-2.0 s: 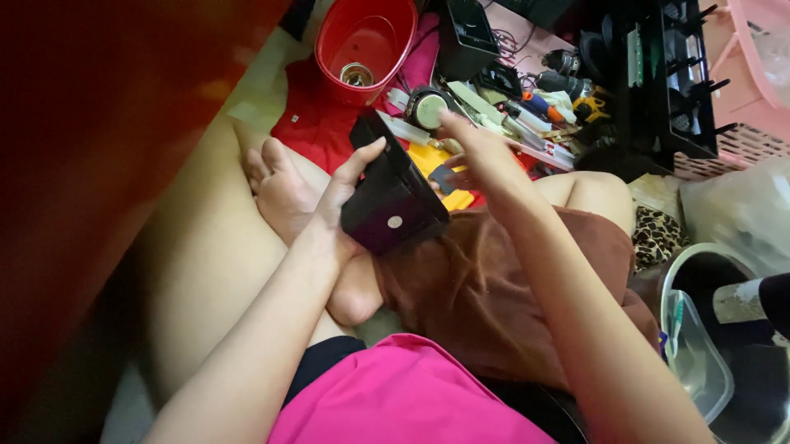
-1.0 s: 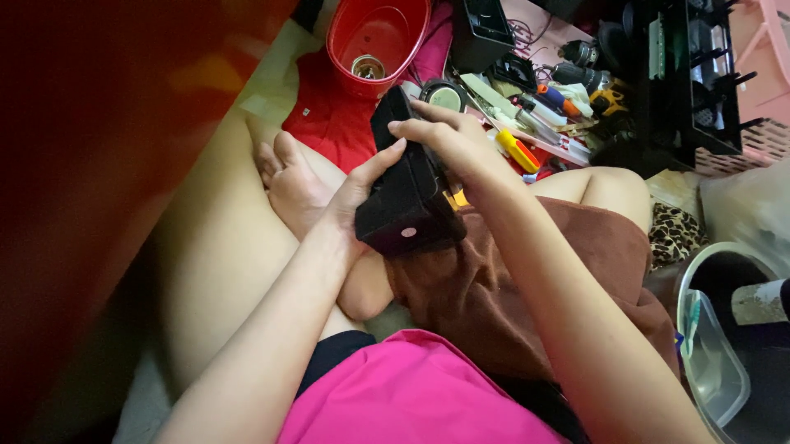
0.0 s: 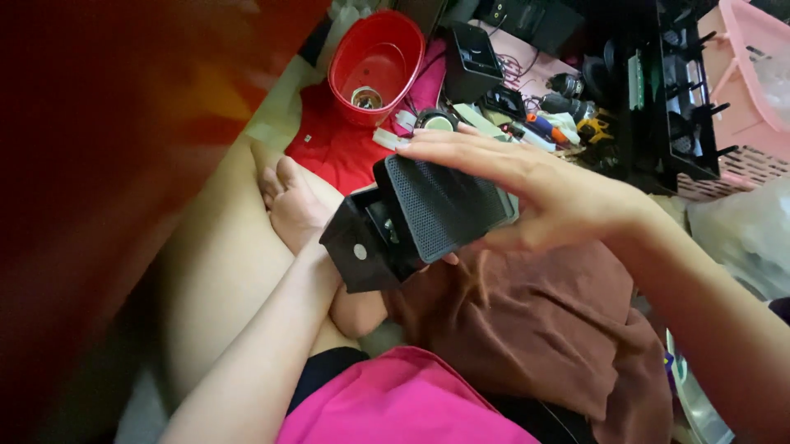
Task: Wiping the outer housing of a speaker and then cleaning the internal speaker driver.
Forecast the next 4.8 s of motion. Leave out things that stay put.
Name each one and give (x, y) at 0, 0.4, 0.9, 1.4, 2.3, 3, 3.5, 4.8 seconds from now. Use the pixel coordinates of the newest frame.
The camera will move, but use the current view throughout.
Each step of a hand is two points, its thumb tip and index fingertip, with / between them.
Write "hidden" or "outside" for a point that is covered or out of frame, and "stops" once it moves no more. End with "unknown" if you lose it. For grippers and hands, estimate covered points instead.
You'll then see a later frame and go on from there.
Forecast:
black speaker housing with cable: (374, 241) (364, 251) (421, 186) (408, 189) (404, 194) (379, 233) (367, 232) (404, 218)
black speaker front grille panel: (447, 203) (416, 234) (464, 192) (448, 192) (444, 202) (432, 212) (404, 227) (449, 194)
left hand: (375, 180)/(407, 191) (377, 177)/(420, 210) (356, 160)/(431, 234) (424, 208)/(415, 190) (418, 212)/(421, 210) (378, 182)/(402, 191) (362, 166)/(412, 200) (410, 178)/(413, 196)
right hand: (486, 244)/(410, 150) (452, 279)/(376, 188) (426, 216)/(436, 119) (413, 136)/(434, 158) (434, 149)/(426, 166) (439, 255)/(399, 162) (410, 270)/(377, 185) (433, 150)/(450, 180)

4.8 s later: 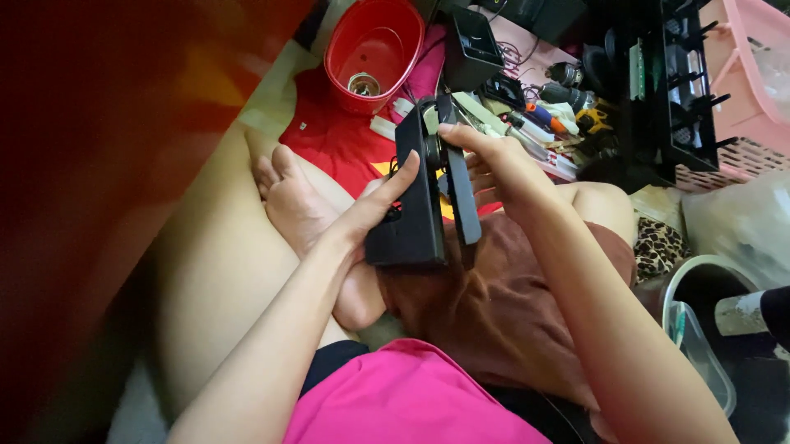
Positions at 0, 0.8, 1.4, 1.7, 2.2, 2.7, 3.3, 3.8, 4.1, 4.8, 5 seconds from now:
black speaker housing with cable: (410, 203) (411, 209) (416, 217) (412, 216) (392, 221) (391, 222) (372, 202) (402, 177) (406, 183) (417, 183) (418, 188)
black speaker front grille panel: (458, 179) (439, 190) (445, 205) (439, 200) (427, 212) (426, 217) (388, 160) (418, 130) (423, 138) (441, 141) (442, 144)
left hand: (419, 161)/(419, 181) (420, 158)/(427, 182) (442, 164)/(434, 196) (446, 170)/(437, 204) (413, 152)/(420, 167) (391, 159)/(395, 181) (355, 152)/(363, 165) (351, 140)/(368, 141) (354, 144)/(376, 146) (365, 138)/(403, 139) (366, 135)/(405, 141)
right hand: (443, 132)/(459, 164) (420, 148)/(448, 177) (430, 149)/(414, 169) (434, 135)/(422, 158) (401, 164)/(416, 169) (412, 157)/(420, 167) (436, 138)/(419, 166) (388, 237)/(442, 132) (395, 234)/(446, 141) (404, 234)/(456, 147) (404, 237)/(459, 146)

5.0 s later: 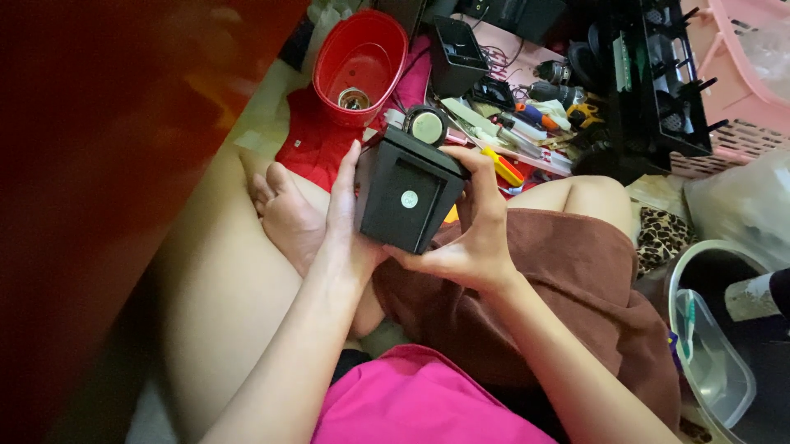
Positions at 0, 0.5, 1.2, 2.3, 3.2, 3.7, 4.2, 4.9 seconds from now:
black speaker housing with cable: (406, 195) (393, 213) (386, 222) (383, 223) (392, 216) (410, 223) (410, 227) (413, 200)
black speaker front grille panel: (426, 150) (415, 192) (417, 182) (405, 194) (415, 193) (437, 203) (438, 203) (442, 187)
left hand: (352, 147)/(392, 149) (399, 168)/(395, 180) (386, 145)/(407, 158) (385, 154)/(402, 179) (421, 162)/(392, 180) (407, 144)/(388, 173) (410, 152)/(389, 175) (418, 122)/(376, 151)
right hand: (395, 244)/(440, 152) (390, 207)/(411, 202) (400, 182)/(413, 189) (391, 205)/(416, 210) (403, 198)/(415, 207) (420, 160)/(411, 166) (437, 156)/(420, 169) (432, 131)/(415, 150)

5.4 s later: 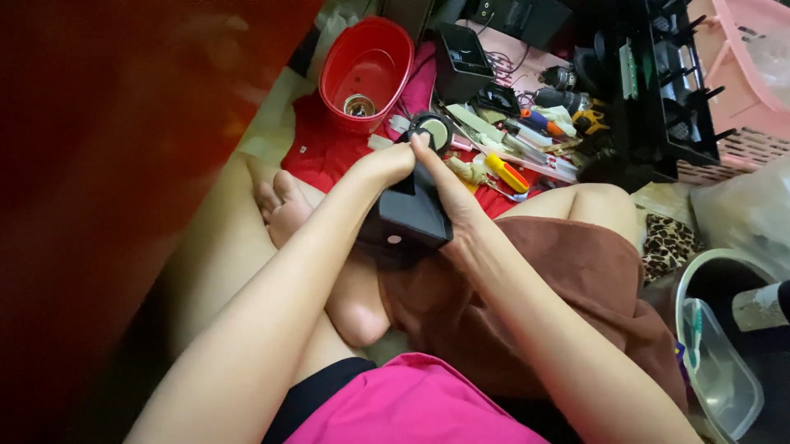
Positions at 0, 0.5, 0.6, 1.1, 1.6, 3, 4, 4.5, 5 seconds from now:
black speaker housing with cable: (405, 216) (451, 177) (473, 165) (484, 157) (465, 172) (461, 160) (390, 166) (391, 191) (396, 194)
black speaker front grille panel: (434, 203) (453, 214) (469, 203) (474, 197) (460, 216) (473, 191) (394, 197) (393, 217) (397, 219)
left hand: (425, 134)/(416, 153) (433, 58)/(436, 85) (418, 61)/(416, 82) (454, 95)/(447, 161) (471, 131)/(447, 162) (424, 129)/(420, 155) (368, 157)/(355, 163) (375, 171)/(358, 175) (375, 174)/(357, 180)
right hand: (418, 135)/(397, 163) (482, 149)/(443, 138) (504, 142)/(450, 132) (514, 141)/(503, 138) (498, 147)/(494, 145) (509, 131)/(446, 154) (429, 164)/(429, 169) (425, 167)/(429, 179) (426, 167)/(435, 171)

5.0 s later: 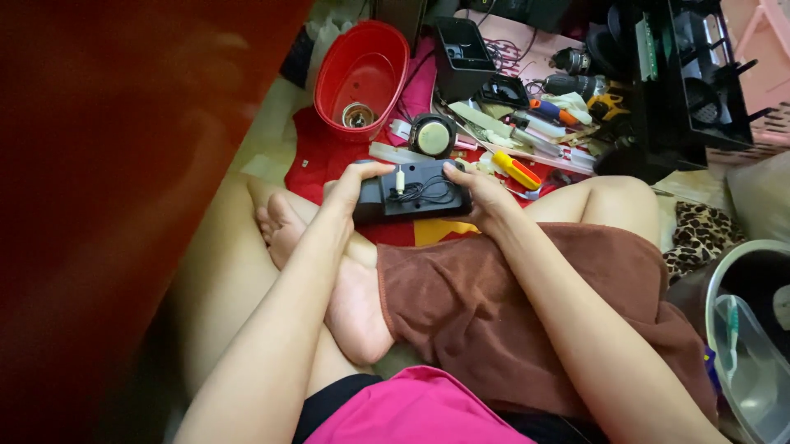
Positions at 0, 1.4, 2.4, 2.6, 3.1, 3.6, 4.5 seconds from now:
black speaker housing with cable: (411, 190) (399, 207) (400, 204) (398, 188) (393, 161) (431, 146) (396, 188)
black speaker front grille panel: (413, 216) (397, 234) (400, 229) (402, 162) (356, 184) (388, 126) (393, 215)
left hand: (389, 172)/(371, 178) (382, 164)/(339, 179) (365, 146)/(339, 181) (373, 151)/(354, 160) (424, 215)/(357, 132) (438, 210)/(388, 113) (387, 181)/(354, 182)
right hand: (441, 160)/(451, 163) (430, 195)/(446, 216) (429, 190)/(442, 205) (434, 182)/(442, 177) (450, 168)/(444, 143) (457, 172)/(445, 159) (439, 181)/(450, 187)

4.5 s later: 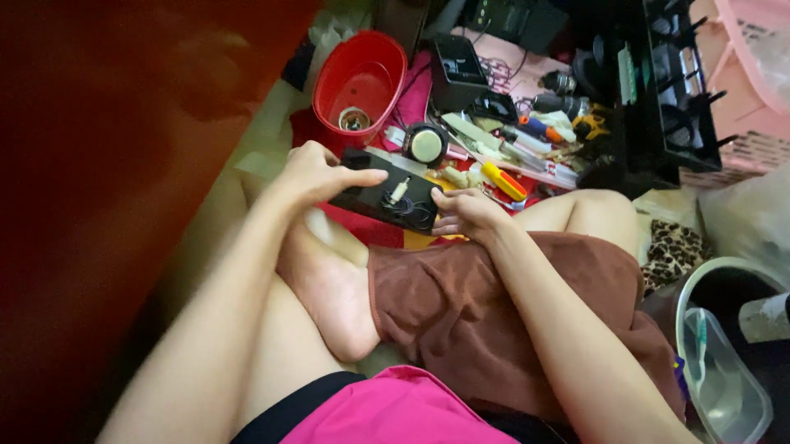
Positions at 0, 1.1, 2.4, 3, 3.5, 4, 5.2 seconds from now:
black speaker housing with cable: (388, 192) (382, 208) (389, 218) stops
black speaker front grille panel: (384, 220) (378, 234) (387, 242) stops
screwdriver with beige wrapped handle: (462, 178) (462, 178) (462, 178) (452, 180) (500, 152) (485, 162) (453, 184)
left hand: (379, 185)/(346, 185) (347, 186)/(331, 189) (351, 141)/(322, 148) (354, 155)/(342, 169) (350, 167)/(340, 171) stops
right hand: (430, 188)/(441, 194) (426, 205)/(443, 216) (454, 190)/(457, 190) (452, 189)/(460, 179) (514, 148)/(507, 124) (504, 133)/(478, 149) (424, 188)/(437, 186)

